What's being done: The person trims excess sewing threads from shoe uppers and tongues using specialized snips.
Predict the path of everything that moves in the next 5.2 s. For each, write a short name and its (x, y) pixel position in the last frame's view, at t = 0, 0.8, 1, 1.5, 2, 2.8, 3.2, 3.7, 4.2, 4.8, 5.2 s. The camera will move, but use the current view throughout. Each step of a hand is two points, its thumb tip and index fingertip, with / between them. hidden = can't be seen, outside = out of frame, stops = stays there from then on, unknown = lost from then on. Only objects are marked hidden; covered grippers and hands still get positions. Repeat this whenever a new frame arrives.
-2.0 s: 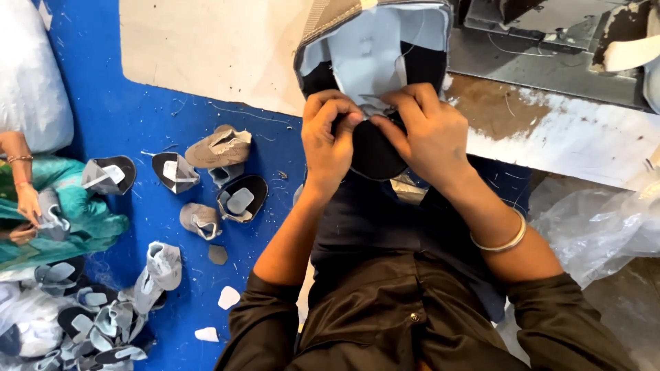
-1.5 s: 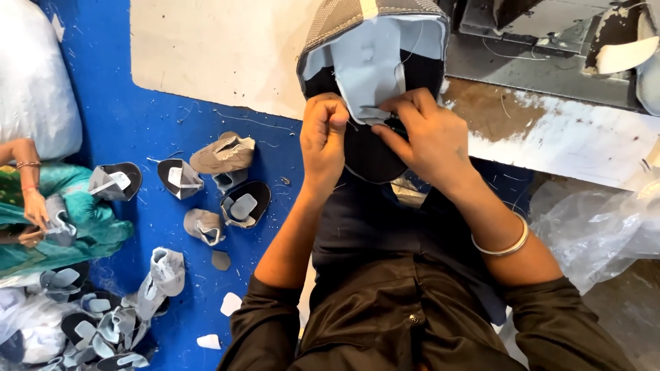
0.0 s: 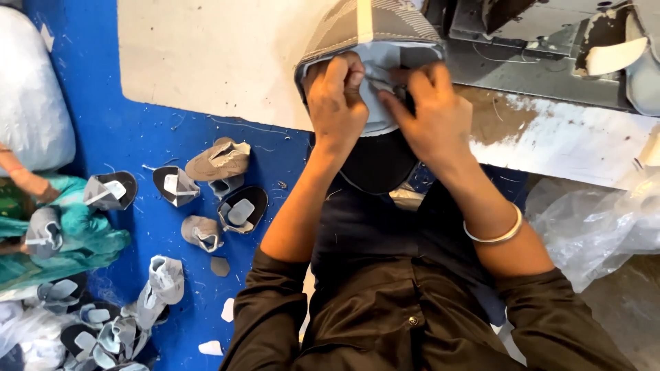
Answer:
gray knit shoe upper: (371, 91) (373, 90) (374, 90) (375, 89) (374, 92) (373, 76) (394, 76) (371, 96) (348, 131) (364, 123) (390, 84)
green-handled thread snips: (388, 86) (396, 80) (393, 80) (381, 68) (419, 52) (512, 65) (492, 51) (480, 62) (459, 120) (450, 159) (488, 51)
left hand: (354, 75)/(356, 72) (362, 75)/(358, 47) (355, 72)/(359, 64) (347, 86)/(352, 76) (415, 231)/(404, 222) (383, 177)/(378, 125) (344, 144)/(354, 127) (313, 137)/(335, 126) (329, 167)/(336, 148) (335, 118)/(314, 91) (385, 105)/(392, 61)
right hand: (381, 97)/(398, 77) (386, 83)/(406, 66) (382, 86)/(404, 71) (375, 75)/(387, 61) (411, 61)/(423, 53) (508, 54)/(480, 66) (498, 57)/(470, 41) (453, 68)/(453, 39) (420, 114)/(433, 93) (407, 167)/(414, 144) (449, 56)/(444, 52)

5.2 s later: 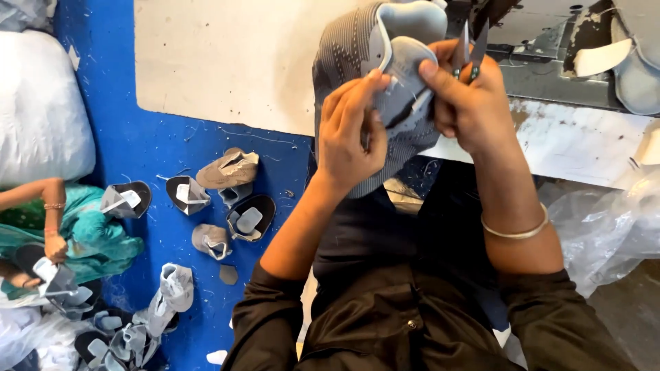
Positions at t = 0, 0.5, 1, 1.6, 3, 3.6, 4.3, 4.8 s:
gray knit shoe upper: (376, 93) (373, 90) (377, 88) (373, 88) (380, 91) (373, 103) (159, 151) (224, 171)
green-handled thread snips: (468, 58) (460, 48) (445, 67) (416, 85) (414, 89) (466, 62) (445, 80) (450, 75)
left hand: (372, 112)/(373, 71) (404, 77)/(403, 67) (372, 65)/(367, 66) (369, 75)/(370, 71) (386, 88)/(387, 79) (324, 118)/(281, 115) (187, 201)/(198, 193) outside
right hand: (430, 63)/(427, 61) (427, 56)/(421, 58) (439, 70)/(435, 45) (403, 90)/(417, 74) (404, 99)/(413, 83) (453, 70)/(460, 43) (424, 83)/(431, 72) (430, 76)/(432, 71)

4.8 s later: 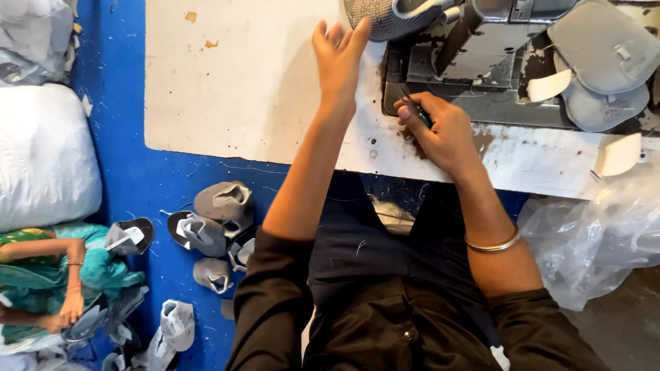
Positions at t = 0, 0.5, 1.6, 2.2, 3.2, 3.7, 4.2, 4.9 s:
green-handled thread snips: (417, 109) (500, 81) (439, 107) (371, 127) (385, 42) hidden hidden (348, 53)
gray knit shoe upper: (397, 16) (348, 91) (335, 197) (336, 192) (323, 207) (306, 239) (310, 236) (300, 231)
gray knit shoe upper: hidden hidden (341, 60) (341, 60) (341, 60) (341, 60) (356, 104) (368, 139)
left hand: (359, 26)/(326, 23) (329, 129)/(330, 110) (307, 217)/(310, 195) (310, 214)/(312, 192) (300, 228)/(306, 204) (287, 259)/(292, 237) (285, 254)/(294, 230) (276, 248)/(288, 226)
right hand: (399, 110)/(402, 106) (496, 80)/(466, 91) (446, 110)/(427, 93) (360, 137)/(370, 119) (374, 47)/(385, 43) unknown

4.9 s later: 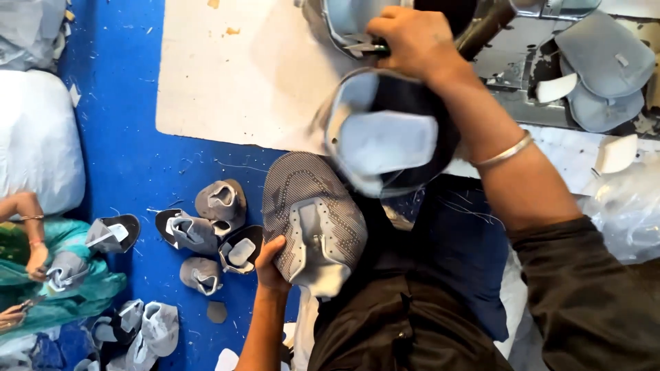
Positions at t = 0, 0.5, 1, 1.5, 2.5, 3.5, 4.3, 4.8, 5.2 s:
green-handled thread snips: (371, 47) (351, 198) (372, 144) (350, 174) (379, 161) hidden (454, 118) (444, 129) (410, 148)
gray knit shoe upper: (312, 222) (294, 262) (288, 245) (287, 266) (281, 260) (397, 140) (380, 104) (374, 106) (372, 107)
gray knit shoe upper: (388, 132) (329, 141) (302, 52) stops
gray knit shoe upper: (382, 19) (418, 47) (418, 47) (418, 47) hidden hidden hidden hidden hidden
left hand: (282, 241)/(293, 220) (249, 280)/(262, 243) (250, 270)/(253, 239) (244, 266)/(254, 230) (265, 244)/(280, 201) (379, 113)/(371, 89) (392, 101)/(393, 81) (387, 143)/(377, 124) (370, 140)/(368, 140)
right hand: (378, 61)/(375, 36) (341, 211)/(334, 175) (376, 152)/(365, 135) (350, 185)/(352, 163) (369, 175)/(375, 154) outside/(610, 370) (428, 123)/(431, 117) (428, 128)/(438, 124) (399, 152)/(409, 131)

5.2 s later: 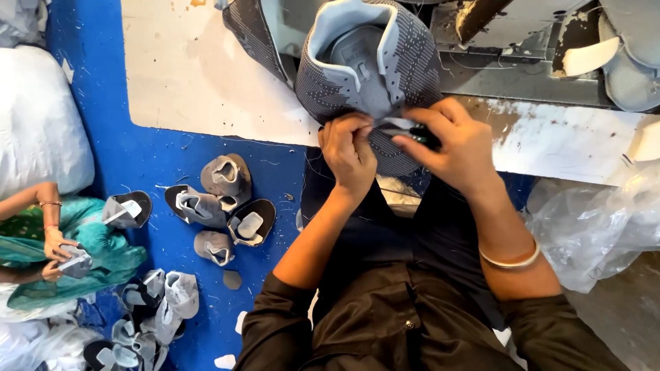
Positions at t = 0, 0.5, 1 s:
green-handled thread snips: (412, 131) (411, 125) (450, 101)
left hand: (368, 121)/(366, 122) (352, 128)/(349, 130) (367, 167)/(330, 144)
right hand: (400, 136)/(412, 111) (393, 130)/(407, 120) (422, 106)/(441, 80)

